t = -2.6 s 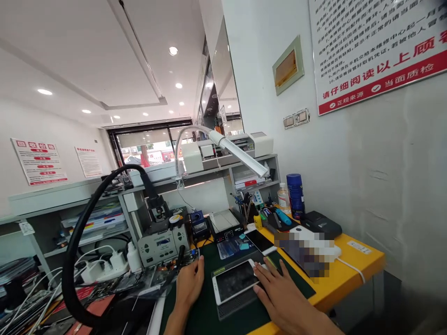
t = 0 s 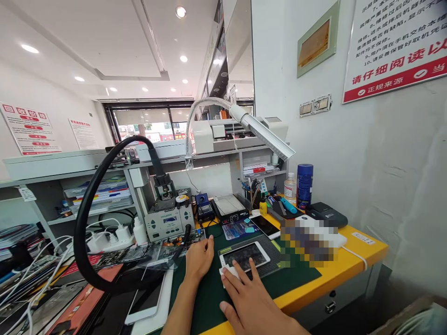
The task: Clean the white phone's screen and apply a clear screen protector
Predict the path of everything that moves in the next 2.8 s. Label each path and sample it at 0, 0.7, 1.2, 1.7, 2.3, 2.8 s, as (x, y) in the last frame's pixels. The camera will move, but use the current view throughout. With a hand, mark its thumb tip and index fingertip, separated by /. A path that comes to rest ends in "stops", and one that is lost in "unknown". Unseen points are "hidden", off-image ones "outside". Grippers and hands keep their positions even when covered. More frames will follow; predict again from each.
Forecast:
small white cleaning wipe: (228, 272) (225, 255) (248, 245) (260, 246) (269, 259) (265, 261)
right hand: (223, 302)/(217, 278) (218, 273)/(216, 257) (242, 259)/(240, 247) (259, 262)/(253, 247) (264, 280)/(257, 259) (259, 286)/(252, 262)

